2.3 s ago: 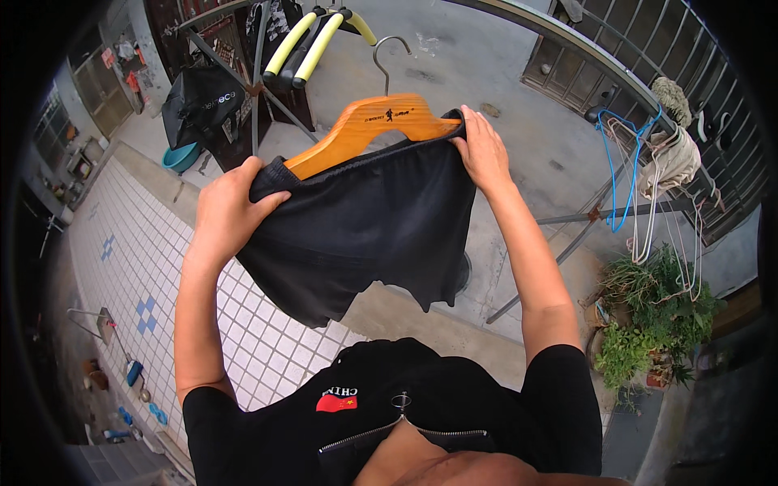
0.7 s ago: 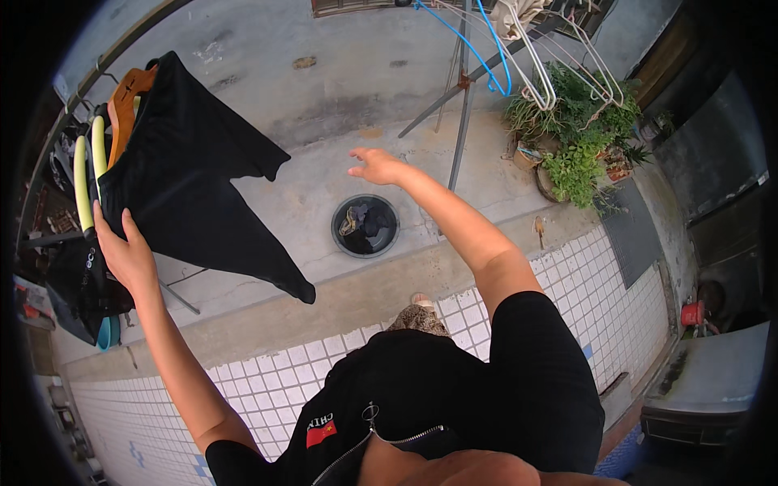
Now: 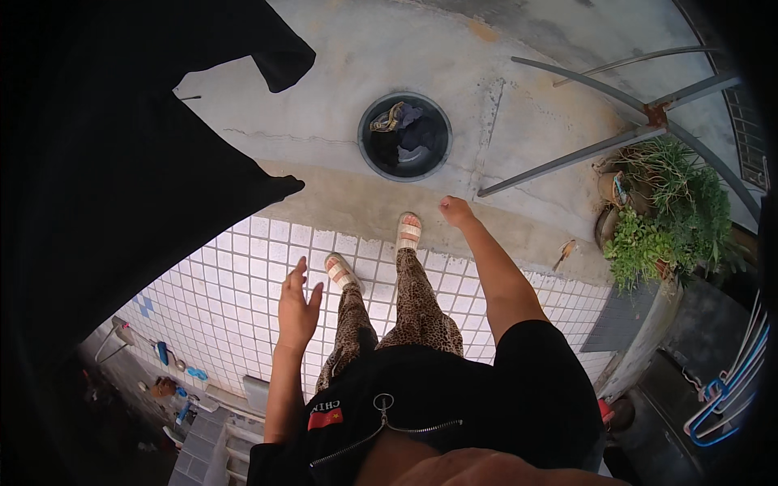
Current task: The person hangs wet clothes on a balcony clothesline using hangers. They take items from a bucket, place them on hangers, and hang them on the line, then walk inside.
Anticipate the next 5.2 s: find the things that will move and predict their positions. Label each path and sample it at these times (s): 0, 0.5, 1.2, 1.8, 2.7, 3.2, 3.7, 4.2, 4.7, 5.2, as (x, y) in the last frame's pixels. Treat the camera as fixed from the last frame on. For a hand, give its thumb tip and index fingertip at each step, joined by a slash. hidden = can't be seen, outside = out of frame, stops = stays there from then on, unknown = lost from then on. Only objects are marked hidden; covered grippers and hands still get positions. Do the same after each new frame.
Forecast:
black long-sleeved top: (417, 136) (417, 136) (421, 138) (424, 289) (281, 455) outside outside (244, 474) outside outside
left hand: (316, 287)/(296, 260) (364, 320)/(357, 313) (356, 305)/(352, 301) (417, 279)/(402, 232) unknown
right hand: (439, 204)/(442, 201) (401, 155)/(402, 155) (439, 143)/(440, 139) (514, 327)/(467, 278) (498, 450)/(512, 392) (329, 358)/(340, 285) (427, 483)/(441, 366) unknown

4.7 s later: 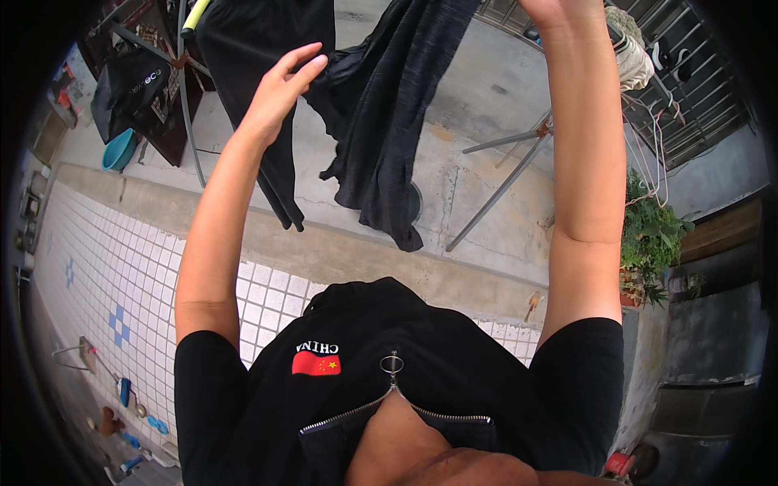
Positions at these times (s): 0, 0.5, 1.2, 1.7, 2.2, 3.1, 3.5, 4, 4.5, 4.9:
black long-sleeved top: (389, 109) (427, 143) (356, 192) (391, 153) (436, 147) (472, 172) (465, 177) (396, 160) (331, 155) (337, 155)
blue wire hanger: (575, 74) (575, 74) (575, 74) (575, 74) (575, 74) (575, 74) (575, 74) (568, 67) (545, 69) (447, 155)
left hand: (320, 61)/(321, 49) (332, 197)/(331, 192) (418, 108)/(414, 143) (356, 164)/(346, 149) (339, 147)/(341, 157) (365, 87)/(373, 85) (410, 82)/(417, 76) (394, 108)/(398, 97) (326, 72)/(314, 86) (332, 77)/(328, 94)
right hand: outside outside (396, 169)/(395, 129) (435, 83)/(423, 83) (535, 83)/(524, 78) (549, 176)/(540, 171) (543, 194)/(535, 190) (558, 79)/(566, 87) (545, 128)/(533, 109) (501, 220)/(476, 201)

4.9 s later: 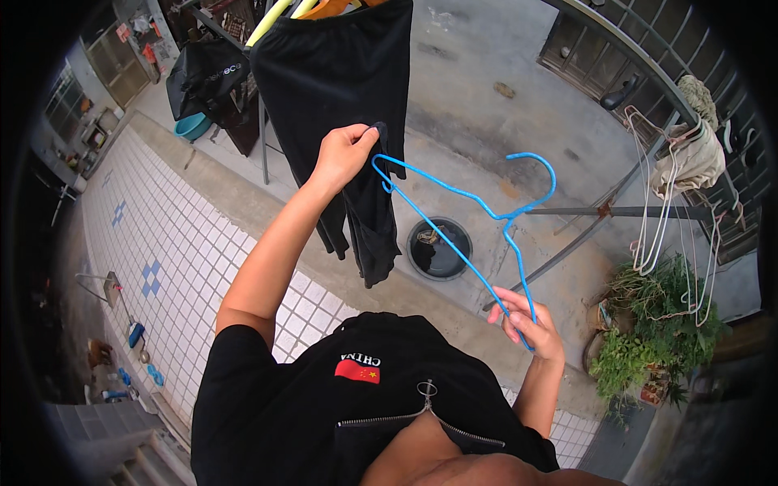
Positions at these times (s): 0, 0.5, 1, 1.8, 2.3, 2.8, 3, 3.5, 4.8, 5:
black long-sleeved top: (371, 213) (359, 192) (374, 215) (313, 225) (321, 242) (343, 257) (335, 258) (337, 266) (335, 250) (335, 249)
blue wire hanger: (477, 237) (441, 233) (464, 213) (385, 209) (339, 195) (348, 213) (344, 215) (332, 209) (309, 190) (307, 190)
left hand: (377, 131)/(372, 148) (437, 201)/(440, 185) (361, 132)/(349, 92) (345, 169)/(350, 146) (287, 178)/(291, 168) (314, 207)/(312, 195) (319, 204)/(317, 195) (304, 200)/(305, 189) (272, 178)/(272, 170) (276, 172)/(275, 162)
right hand: (514, 317)/(496, 290) (427, 273)/(417, 263) (459, 279)/(442, 254) (400, 259)/(390, 255) (437, 242)/(432, 240) (429, 213)/(433, 221) (382, 248)/(392, 253) (413, 227)/(424, 200) (438, 229)/(456, 211) (420, 214)/(421, 191)

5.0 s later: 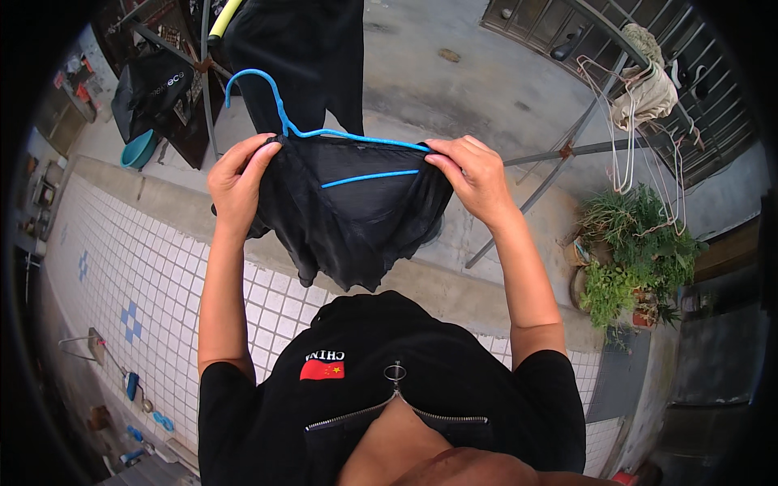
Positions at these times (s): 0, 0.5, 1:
black long-sleeved top: (353, 213) (356, 193) (385, 174)
blue wire hanger: (316, 156) (385, 128) (458, 94)
left hand: (272, 147)/(270, 137) (292, 139)/(290, 131) (228, 115)/(231, 127)
right hand: (431, 163)/(431, 141) (463, 127)/(462, 119) (533, 113)/(534, 107)

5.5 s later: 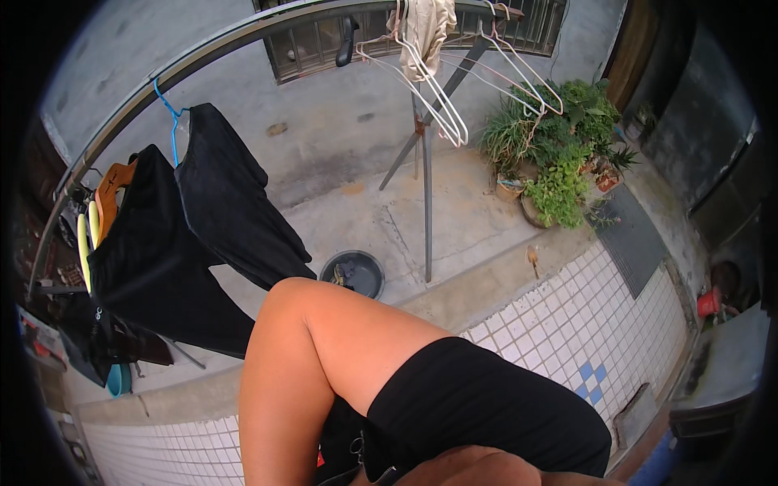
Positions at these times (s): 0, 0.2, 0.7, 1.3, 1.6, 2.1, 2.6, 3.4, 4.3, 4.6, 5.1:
gray underwear with yellow waistband: (342, 275) (342, 275) (342, 275) (342, 275) (342, 275) (336, 281) (345, 272) (322, 258) (302, 300) (312, 292) (345, 282)
right hand: outside outside outside (382, 313)/(383, 314) (368, 303)/(367, 299) (340, 300)/(340, 298) (356, 270)/(355, 267) (349, 235)/(332, 237) (383, 275)/(383, 266) (370, 220)/(368, 215) (415, 215)/(412, 206)

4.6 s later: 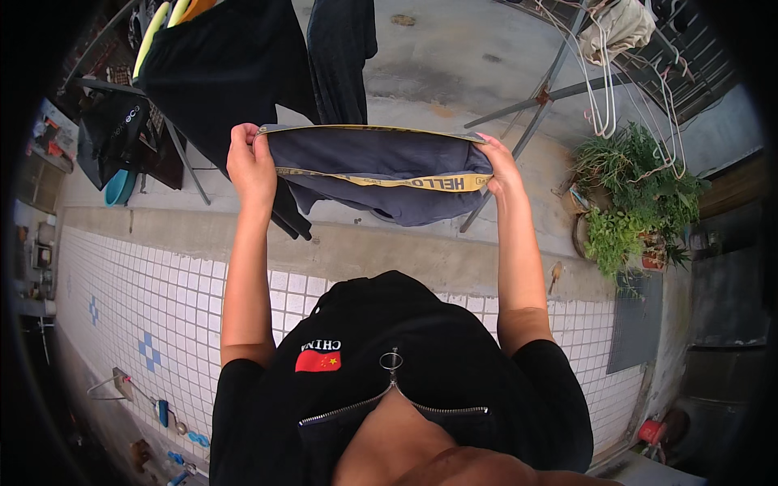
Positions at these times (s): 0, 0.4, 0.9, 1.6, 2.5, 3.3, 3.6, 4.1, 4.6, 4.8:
gray underwear with yellow waistband: (379, 174) (419, 181) (410, 218) (340, 215) (300, 193) (301, 210) (316, 197) (295, 198) (291, 217) (291, 212)
white wire hanger: (599, 75) (599, 75) (599, 75) (594, 32) (416, 149) (448, 133) (457, 134) (418, 109) (288, 140) (253, 142)
left hand: (261, 129)/(258, 129) (295, 146)/(294, 151) (353, 148)/(358, 128) (320, 155)/(322, 138) (289, 120)/(287, 117) (354, 99)/(328, 89) (349, 101)/(326, 89) (288, 88)/(280, 81) (203, 153)/(199, 155) (190, 184)/(187, 190)
right hand: (474, 142)/(472, 137) (520, 165)/(522, 156) (512, 218)/(509, 197) (602, 72)/(609, 64) (544, 212)/(538, 189) (410, 201)/(389, 202) (362, 194)/(352, 191) (339, 230)/(329, 244) (394, 223)/(386, 191) (412, 196)/(411, 181)

